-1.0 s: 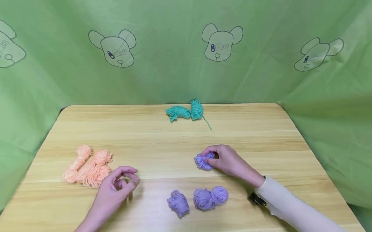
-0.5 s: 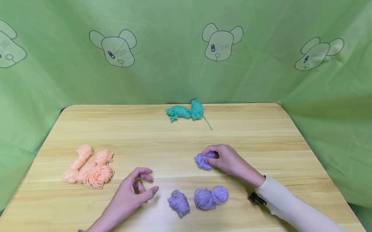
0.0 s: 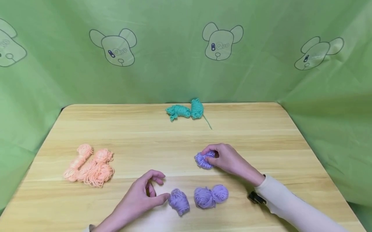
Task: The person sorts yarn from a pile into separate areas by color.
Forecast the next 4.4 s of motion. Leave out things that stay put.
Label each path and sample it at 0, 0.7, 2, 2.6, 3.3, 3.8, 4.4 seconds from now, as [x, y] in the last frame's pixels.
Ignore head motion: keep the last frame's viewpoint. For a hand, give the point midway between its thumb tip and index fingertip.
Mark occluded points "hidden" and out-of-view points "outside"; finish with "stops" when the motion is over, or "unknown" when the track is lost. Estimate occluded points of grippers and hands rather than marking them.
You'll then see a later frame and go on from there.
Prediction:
small purple yarn bundle: [205, 160] [205, 160] [207, 160] [214, 161] [225, 158] [236, 157] [248, 154]
left hand: [177, 187] [189, 193] [191, 198] stops
right hand: [212, 157] [213, 157] [215, 158] [224, 160] [235, 156] [244, 154] [257, 150]

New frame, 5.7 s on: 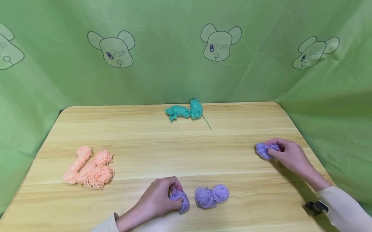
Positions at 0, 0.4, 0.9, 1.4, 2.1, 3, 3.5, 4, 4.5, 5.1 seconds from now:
small purple yarn bundle: [266, 151] [270, 150] [276, 150] stops
small purple yarn bundle: [181, 202] [181, 201] [181, 202] [181, 201] [180, 201] [181, 191] [182, 175] [191, 164] [206, 157] [226, 152]
left hand: [191, 198] [191, 198] [192, 198] [191, 198] [191, 200] [191, 188] [192, 173] [199, 162] [216, 155] [235, 150]
right hand: [274, 147] [278, 146] [284, 145] [285, 146] [284, 146] [284, 149] [282, 150] [279, 150] [280, 152] [280, 153]

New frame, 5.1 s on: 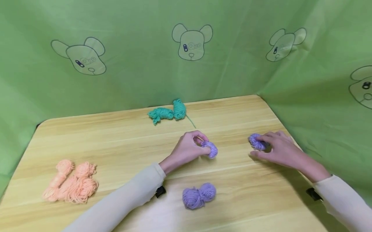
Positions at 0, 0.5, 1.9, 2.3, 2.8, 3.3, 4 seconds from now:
small purple yarn bundle: [209, 150] [220, 147] [245, 144] [248, 142] stops
left hand: [218, 146] [229, 145] [255, 142] [257, 141] [255, 141] [248, 136] [232, 131]

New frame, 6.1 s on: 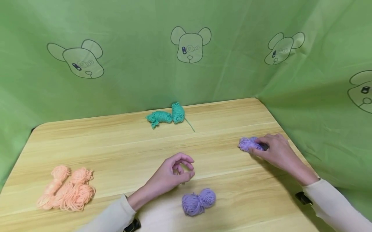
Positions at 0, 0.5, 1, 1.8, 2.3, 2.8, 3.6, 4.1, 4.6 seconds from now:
large two-lobed purple yarn skein: [199, 202] [199, 202] [199, 202] [198, 206] [204, 191] [218, 178] [244, 167] [251, 162] [254, 159]
left hand: [202, 167] [200, 181] [201, 199] [197, 205] [206, 187] [218, 174] [245, 163] [251, 158] [256, 154]

